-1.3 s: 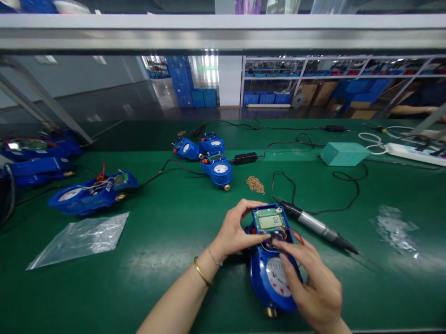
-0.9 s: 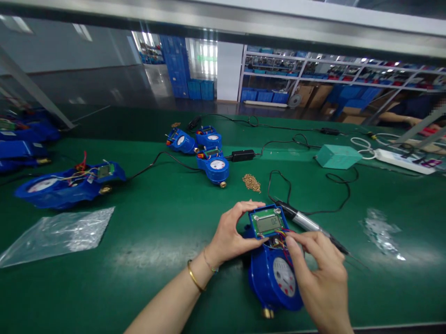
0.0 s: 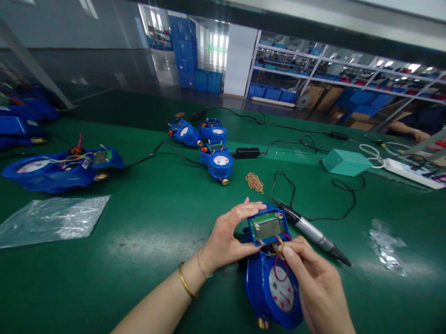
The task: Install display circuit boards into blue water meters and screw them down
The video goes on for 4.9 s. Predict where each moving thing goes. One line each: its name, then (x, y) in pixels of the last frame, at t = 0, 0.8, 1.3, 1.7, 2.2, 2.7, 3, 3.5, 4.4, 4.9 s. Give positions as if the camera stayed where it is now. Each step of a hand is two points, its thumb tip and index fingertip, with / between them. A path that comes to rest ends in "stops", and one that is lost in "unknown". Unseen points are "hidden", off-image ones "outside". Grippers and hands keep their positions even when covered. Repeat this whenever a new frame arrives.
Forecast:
right hand: (284, 251)/(278, 257) (283, 251)/(279, 258) (281, 248)/(278, 256) (282, 247)/(278, 253) (280, 249)/(275, 254) (284, 248)/(280, 257) (285, 247)/(282, 254) (280, 247)/(281, 254) (277, 249)/(276, 258) (274, 247)/(279, 264)

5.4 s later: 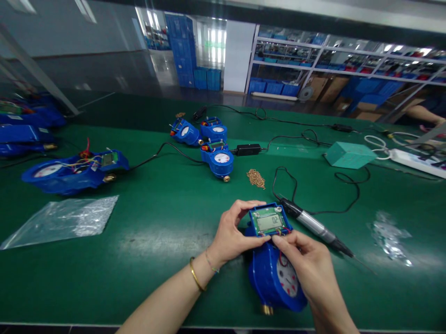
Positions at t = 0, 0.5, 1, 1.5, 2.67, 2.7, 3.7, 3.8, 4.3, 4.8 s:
blue water meter with white dial: (277, 273) (277, 273) (277, 273) (277, 273) (277, 273) (277, 273) (277, 273) (277, 273) (274, 276) (267, 277)
left hand: (272, 242)/(258, 209) (272, 241)/(258, 210) (273, 239)/(257, 210) (273, 237)/(256, 210) (273, 244)/(272, 208) (274, 244)/(273, 209) (278, 242)/(274, 209) (278, 243)/(278, 210) (273, 245)/(276, 211) (270, 243)/(273, 211)
right hand: (274, 237)/(281, 254) (277, 238)/(282, 254) (274, 236)/(276, 248) (279, 242)/(277, 240) (274, 237)/(271, 242) (274, 237)/(271, 241) (275, 241)/(271, 239) (274, 240)/(269, 236) (287, 248)/(296, 250) (288, 243)/(290, 249)

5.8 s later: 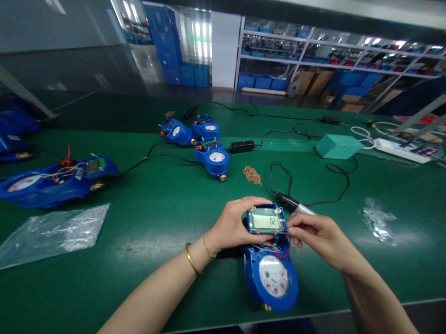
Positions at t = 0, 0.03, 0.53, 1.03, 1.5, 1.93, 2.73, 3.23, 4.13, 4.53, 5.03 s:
green LCD circuit board in blue tray: (266, 221) (266, 220) (265, 219) (266, 222) (269, 228) (268, 242) (269, 243) (267, 234) stops
blue water meter with white dial: (270, 270) (270, 270) (272, 269) (271, 271) (272, 271) (270, 275) (264, 275) stops
left hand: (273, 240)/(273, 207) (273, 240)/(272, 207) (275, 239)/(270, 206) (274, 241)/(272, 207) (278, 248)/(278, 214) (276, 264)/(275, 225) (277, 259)/(276, 225) (278, 251)/(273, 217) (275, 252)/(270, 218) stops
right hand: (286, 230)/(286, 236) (286, 230)/(286, 235) (280, 235)/(276, 225) (279, 233)/(277, 238) (283, 225)/(277, 232) (279, 228)/(270, 230) (282, 233)/(270, 232) (285, 236)/(271, 234) (294, 245)/(289, 232) (296, 242)/(289, 243) (294, 244)/(281, 239)

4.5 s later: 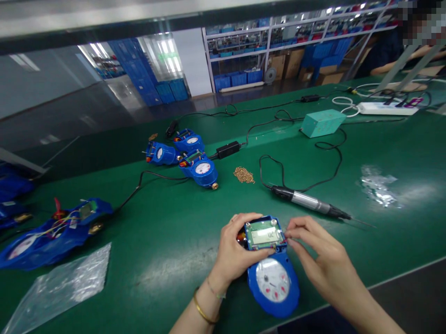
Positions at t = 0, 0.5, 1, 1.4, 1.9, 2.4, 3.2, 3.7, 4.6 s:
left hand: (275, 251)/(263, 219) (274, 252)/(262, 220) (272, 250)/(261, 218) (271, 249)/(260, 218) (271, 249)/(261, 218) (272, 250)/(260, 220) (276, 259)/(266, 219) (269, 252)/(264, 215) (261, 244)/(259, 221)
right hand: (291, 237)/(284, 240) (289, 240)/(276, 238) (290, 231)/(279, 233) (293, 244)/(275, 223) (286, 244)/(280, 238) (285, 241)/(277, 237) (287, 243)/(275, 235) (288, 240)/(276, 234) (284, 247)/(277, 228)

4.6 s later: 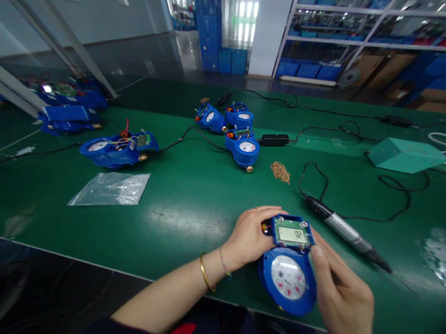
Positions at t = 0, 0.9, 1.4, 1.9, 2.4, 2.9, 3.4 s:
left hand: (285, 237)/(292, 217) (282, 243)/(278, 218) (292, 252)/(290, 214) (291, 252)/(288, 211) (292, 254)/(291, 211) (289, 251)/(287, 217) (295, 252)/(288, 215)
right hand: (311, 251)/(307, 232) (284, 241)/(286, 217) (289, 241)/(289, 218) (286, 241)/(287, 218) (283, 241)/(287, 217) (281, 241)/(285, 218) (284, 238)/(288, 213)

